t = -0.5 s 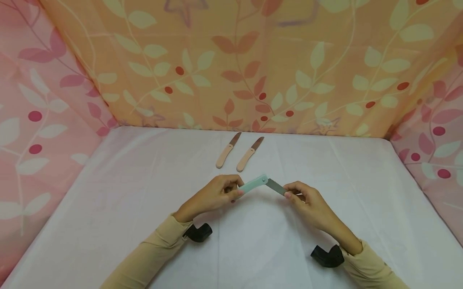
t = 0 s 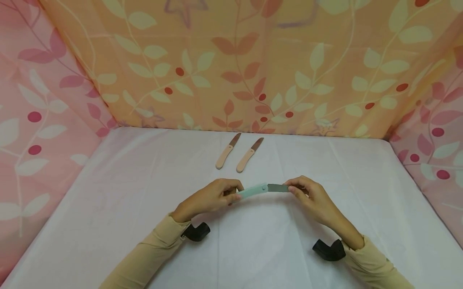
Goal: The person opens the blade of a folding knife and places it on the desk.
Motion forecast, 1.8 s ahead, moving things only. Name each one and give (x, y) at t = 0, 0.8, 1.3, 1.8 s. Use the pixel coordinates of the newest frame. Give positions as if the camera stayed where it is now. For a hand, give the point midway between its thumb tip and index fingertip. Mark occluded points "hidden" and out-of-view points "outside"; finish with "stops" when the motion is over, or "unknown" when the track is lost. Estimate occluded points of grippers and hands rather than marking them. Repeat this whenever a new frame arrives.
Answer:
mint green folding knife: (265, 189) (265, 189) (268, 180) (272, 167)
left hand: (241, 201) (242, 202) (247, 194) (255, 184)
right hand: (286, 188) (285, 183) (286, 170) (291, 154)

